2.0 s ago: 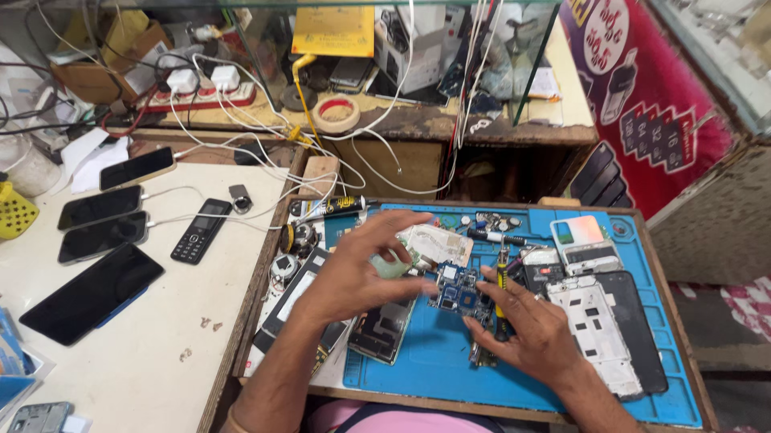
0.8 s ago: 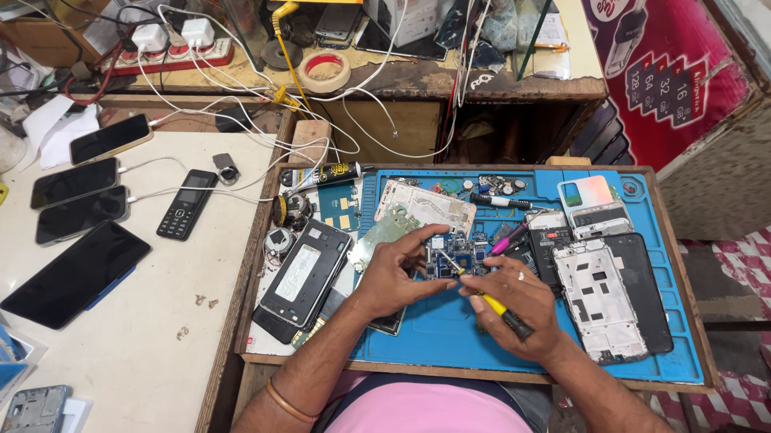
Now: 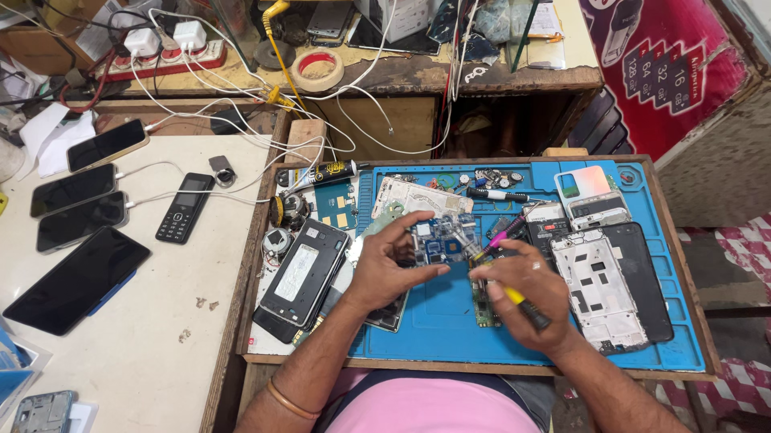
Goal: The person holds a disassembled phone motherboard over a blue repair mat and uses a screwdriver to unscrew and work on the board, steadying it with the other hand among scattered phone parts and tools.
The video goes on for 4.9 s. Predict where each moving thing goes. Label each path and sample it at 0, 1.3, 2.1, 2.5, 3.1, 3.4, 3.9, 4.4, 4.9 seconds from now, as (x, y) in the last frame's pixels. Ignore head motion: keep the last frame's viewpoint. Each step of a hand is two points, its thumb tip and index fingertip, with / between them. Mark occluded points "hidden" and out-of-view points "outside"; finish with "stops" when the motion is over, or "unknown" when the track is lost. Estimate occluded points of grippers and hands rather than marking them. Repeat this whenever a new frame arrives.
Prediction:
blue phone motherboard: (447, 242) (454, 242) (451, 245) (451, 247) (452, 259) (443, 244) (453, 257) (448, 247) (453, 255)
yellow and black screwdriver: (508, 290) (516, 265) (509, 272) (510, 269) (506, 262) (499, 263) (499, 262) (506, 275) (483, 298)
left hand: (441, 273)/(432, 215) (414, 237)/(418, 226) (411, 235)/(414, 224) (447, 290)/(431, 216) (451, 293)/(440, 229) (446, 278)/(430, 218) (451, 287)/(442, 227) (448, 279)/(432, 221) (449, 289)/(439, 227)
right hand: (492, 284)/(482, 273) (489, 264)/(486, 266) (482, 271)/(480, 276) (484, 270)/(478, 275) (489, 261)/(484, 240) (488, 266)/(479, 251) (486, 263)/(479, 238) (493, 272)/(488, 254) (470, 298)/(462, 280)

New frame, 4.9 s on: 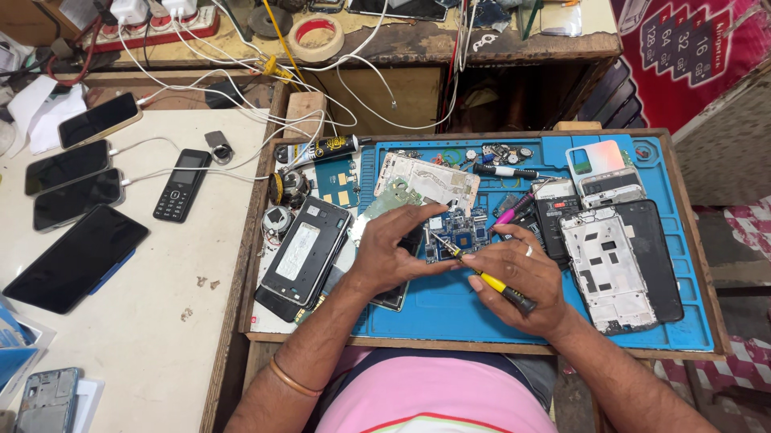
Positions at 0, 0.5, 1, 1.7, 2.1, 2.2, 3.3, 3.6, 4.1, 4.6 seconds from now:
blue phone motherboard: (458, 235) (452, 228) (446, 222) (456, 229) (470, 218) (470, 217) (465, 224) (462, 227) stops
yellow and black screwdriver: (488, 278) (489, 277) (528, 249) (510, 257) (525, 249) (525, 249) (516, 256) (512, 259) stops
left hand: (453, 268)/(443, 206) (446, 258)/(436, 200) (448, 254)/(427, 194) (453, 267)/(440, 200) (422, 219)/(435, 193) (424, 220)/(435, 194) (421, 215)/(432, 206) (422, 215)/(430, 212) (421, 217)/(426, 214) (420, 217)/(425, 215)
right hand: (474, 278)/(467, 260) (478, 280)/(469, 264) (511, 247)/(507, 228) (488, 255)/(475, 257) (501, 242)/(489, 249) (501, 243)/(489, 250) (492, 254)/(482, 256) (489, 258)/(481, 259) stops

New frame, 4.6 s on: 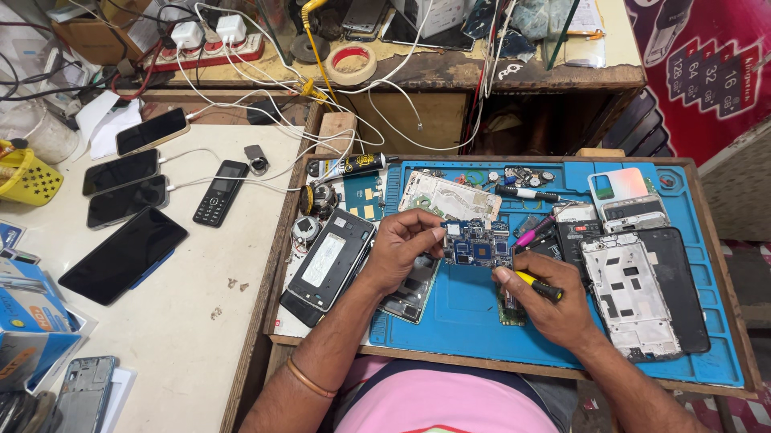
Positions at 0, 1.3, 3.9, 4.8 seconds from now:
blue phone motherboard: (477, 244) (478, 246) (495, 236) (487, 245)
yellow and black screwdriver: (525, 278) (535, 279) (549, 275) (547, 278)
left hand: (440, 231)/(445, 230) (439, 232)/(444, 230) (200, 366)/(81, 351) (468, 282)/(462, 213)
right hand: (503, 274)/(499, 277) (511, 270)/(497, 278) (525, 257)/(509, 268) (520, 265)/(506, 278)

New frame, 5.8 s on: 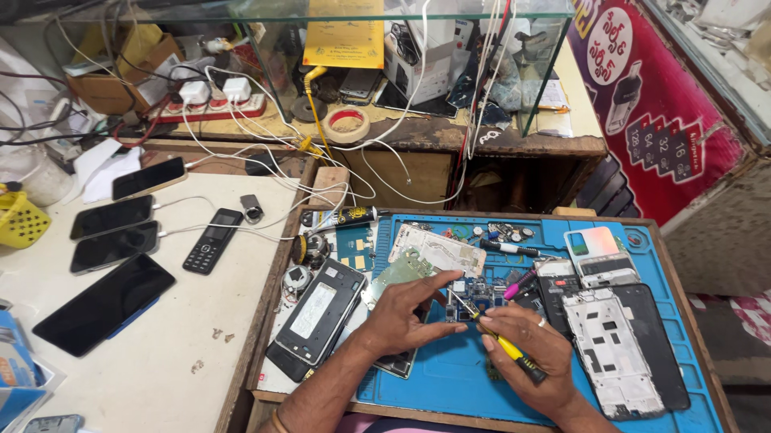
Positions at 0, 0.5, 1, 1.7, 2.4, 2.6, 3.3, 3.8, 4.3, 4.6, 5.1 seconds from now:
blue phone motherboard: (479, 301) (477, 297) (467, 287) (466, 284) (470, 290) (470, 289) (465, 292) (462, 296) (470, 289) stops
yellow and black screwdriver: (504, 343) (506, 342) (540, 324) (531, 328) (527, 326) (520, 323) (517, 325) (518, 324) (527, 324) stops
left hand: (460, 336)/(458, 269) (460, 332)/(456, 267) (455, 321)/(445, 257) (455, 320)/(446, 258) (454, 324)/(445, 264) (453, 315)/(446, 260) (455, 320)/(444, 267) (454, 325)/(441, 274) (456, 323)/(439, 265) (458, 331)/(442, 267) (458, 332)/(441, 271)
right hand: (488, 342)/(486, 320) (493, 340)/(488, 324) (524, 318)/(519, 299) (509, 313)/(492, 309) (504, 315)/(486, 320) (500, 320)/(486, 316) (500, 322)/(487, 317) (501, 321)/(487, 318) (505, 315)/(490, 319) stops

